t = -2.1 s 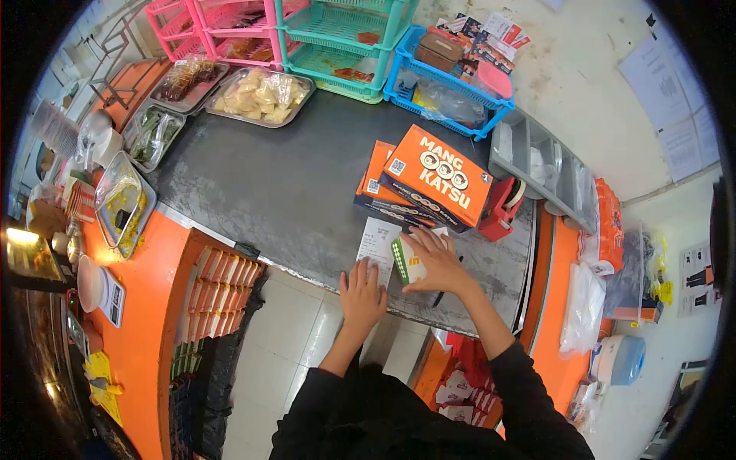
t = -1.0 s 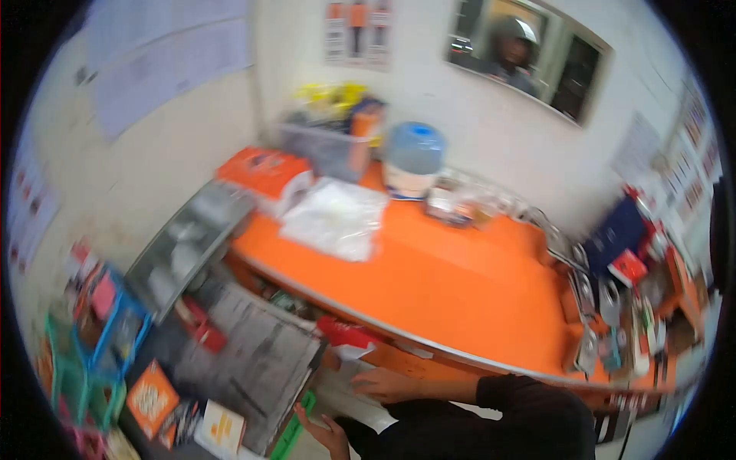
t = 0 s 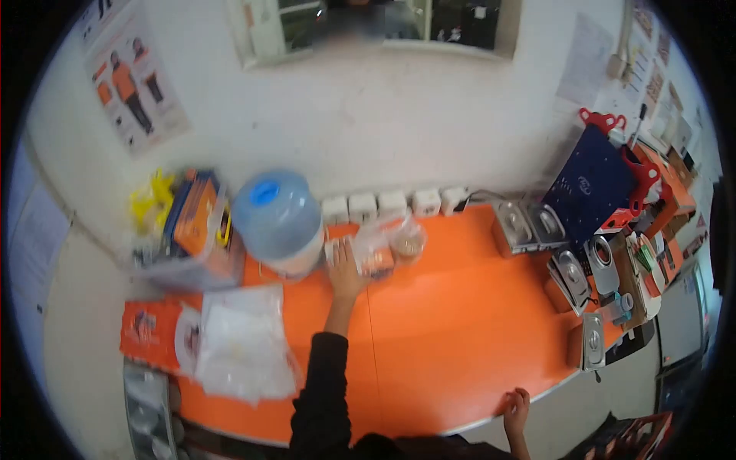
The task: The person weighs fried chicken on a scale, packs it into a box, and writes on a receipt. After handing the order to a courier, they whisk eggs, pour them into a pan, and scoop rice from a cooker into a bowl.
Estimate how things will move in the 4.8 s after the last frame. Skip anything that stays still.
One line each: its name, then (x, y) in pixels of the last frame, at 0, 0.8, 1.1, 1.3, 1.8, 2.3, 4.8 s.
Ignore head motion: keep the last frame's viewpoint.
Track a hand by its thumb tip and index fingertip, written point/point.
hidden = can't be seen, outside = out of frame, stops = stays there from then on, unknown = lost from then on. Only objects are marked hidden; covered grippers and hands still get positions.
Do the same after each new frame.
bagged orange food box with receipt: (361, 258) (358, 260) (359, 259) (359, 254) (370, 16) (385, 29) hidden
bagged cup of yellow drink: (406, 243) (406, 243) (404, 237) (427, 215) (452, 17) (462, 19) hidden
left hand: (370, 277)/(346, 245) (370, 271)/(353, 252) (364, 264)/(355, 254) (360, 240)/(355, 232) outside (393, 14)/outside (680, 370)/(678, 368)
right hand: (511, 402)/(511, 395) (433, 283)/(443, 254) (396, 245)/(415, 220) (414, 223)/(436, 201) (439, 10)/outside (457, 43)/(496, 36) unknown

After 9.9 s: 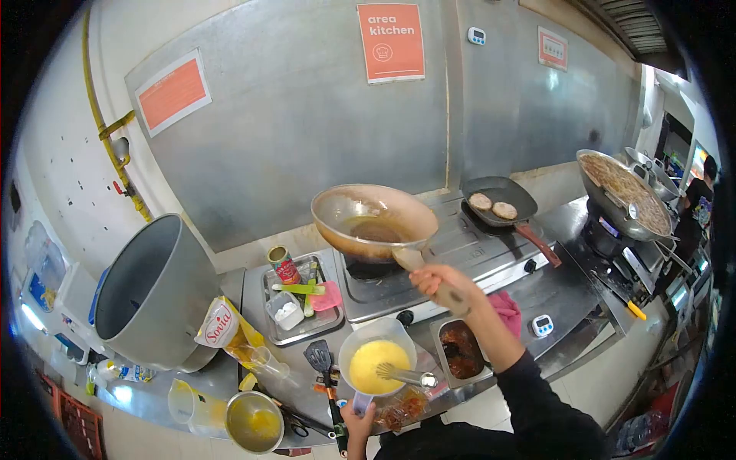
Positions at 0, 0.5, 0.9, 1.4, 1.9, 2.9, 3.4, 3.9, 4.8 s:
metal whisk: (406, 375) (406, 375) (406, 375) (405, 352) (407, 364) (404, 371) (421, 369) (413, 379) (320, 354)
left hand: (372, 402)/(367, 403) (394, 402)/(391, 407) (404, 407)/(406, 405) (408, 401)/(405, 401) (407, 402)/(401, 398) (411, 408)/(403, 398) (412, 409)/(404, 398) (399, 417)/(385, 401) (358, 377)/(347, 344)
right hand: (418, 266)/(418, 272) (395, 279)/(400, 279) (427, 286)/(415, 292) (400, 332)/(411, 345) (402, 354)/(406, 364) (401, 372)/(408, 377) (404, 373)/(412, 377) (398, 382)/(413, 367) (435, 360)/(423, 386)

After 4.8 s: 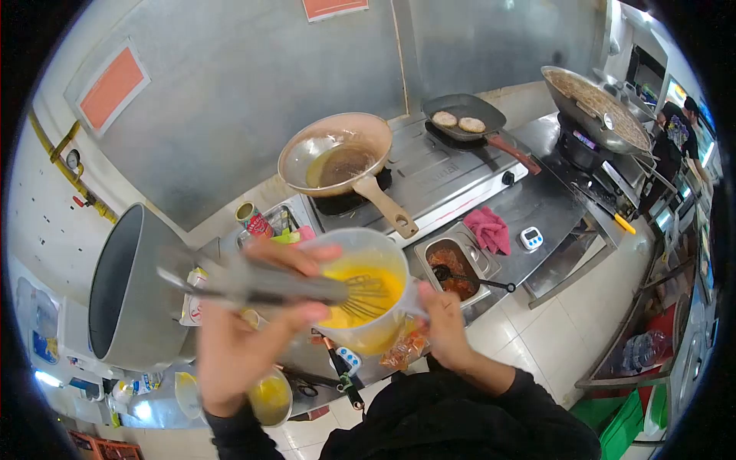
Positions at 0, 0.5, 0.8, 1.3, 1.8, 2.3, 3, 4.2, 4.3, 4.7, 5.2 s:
clear plastic egg jug: (357, 290) (399, 128) (407, 119) (403, 108) (394, 101) (364, 62) (331, 92) (381, 332) (365, 350) (349, 313) (354, 340)
metal whisk: (287, 290) (314, 30) (311, 51) (299, 59) (296, 70) (286, 86) (286, 132) (419, 173) (402, 249) hidden hidden
left hand: (331, 305)/(310, 266) outside (298, 19)/(293, 22) (287, 33)/(280, 36) (286, 46)/(277, 46) (277, 64)/(268, 65) (275, 109)/(266, 110) (432, 223)/(386, 191) (407, 300)/(376, 277) (387, 347)/(360, 331) outside
right hand: (426, 279)/(420, 313) (431, 65)/(445, 100) (405, 68)/(425, 90) (380, 68)/(403, 83) (360, 77)/(382, 82) (343, 93)/(361, 82) (353, 117)/(361, 110) (439, 228)/(451, 262) (423, 284)/(431, 310) (383, 323)/(383, 324) (369, 370)/(370, 360)

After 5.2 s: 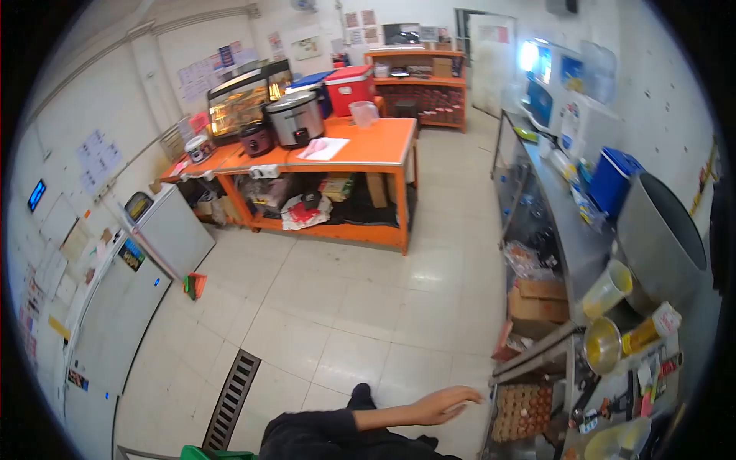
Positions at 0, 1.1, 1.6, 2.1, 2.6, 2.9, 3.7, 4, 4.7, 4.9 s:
stack of pink printed rice wrappers: hidden (180, 168) (180, 168) (180, 168) (183, 170) (183, 172) (170, 167) (181, 168) (221, 161) (220, 162)
small pink bowl: hidden (180, 167) (180, 167) (180, 167) (180, 167) (180, 168) (169, 163) (179, 163) (217, 155) (211, 151)
white rice paddle: hidden hidden (185, 163) (185, 163) (185, 164) (185, 164) (174, 157) (186, 158) (228, 152) (228, 154)
left hand: (465, 409)/(479, 404) (186, 236)/(188, 236) (177, 193)/(178, 194) (172, 175)/(172, 174) (176, 172)/(172, 171) (177, 174)/(175, 174) (165, 167)/(165, 168) (174, 167)/(174, 168) (210, 160)/(210, 155) (201, 163)/(201, 158)
right hand: (586, 445)/(592, 448) (200, 184)/(198, 181) (200, 182)/(199, 182) (182, 166)/(182, 166) (186, 167)/(191, 161) (185, 168)/(190, 160) (176, 160)/(176, 154) (188, 160)/(189, 155) (227, 154)/(229, 149) (202, 137)/(202, 134)

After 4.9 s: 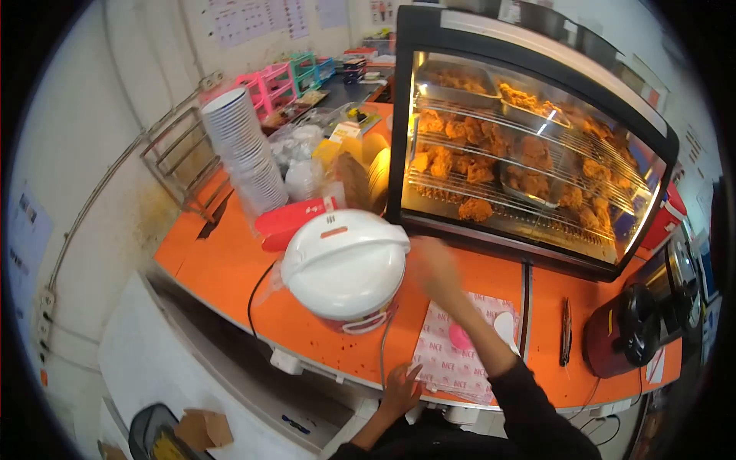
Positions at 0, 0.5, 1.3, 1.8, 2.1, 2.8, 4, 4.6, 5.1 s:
small pink bowl: (460, 336) (467, 335) (477, 334) (486, 369) (393, 394) (327, 271) (339, 252) (338, 248) (352, 268)
white rice cooker lid: (345, 263) (342, 259) (424, 188) stops
left hand: (420, 382)/(420, 364) (379, 389)/(383, 381) (463, 357)/(457, 335) (482, 383)/(470, 345) (367, 402)/(404, 365) (318, 332)/(306, 316) (311, 329)/(295, 311) (355, 323)/(294, 301) (356, 320)/(296, 296)
right hand: (415, 266)/(416, 248) (291, 258)/(302, 230) (485, 207)/(480, 199) (504, 384)/(506, 363) (413, 411)/(400, 379) (350, 280)/(336, 264) (356, 273)/(359, 246) (347, 247)/(348, 242) (368, 279)/(365, 266)

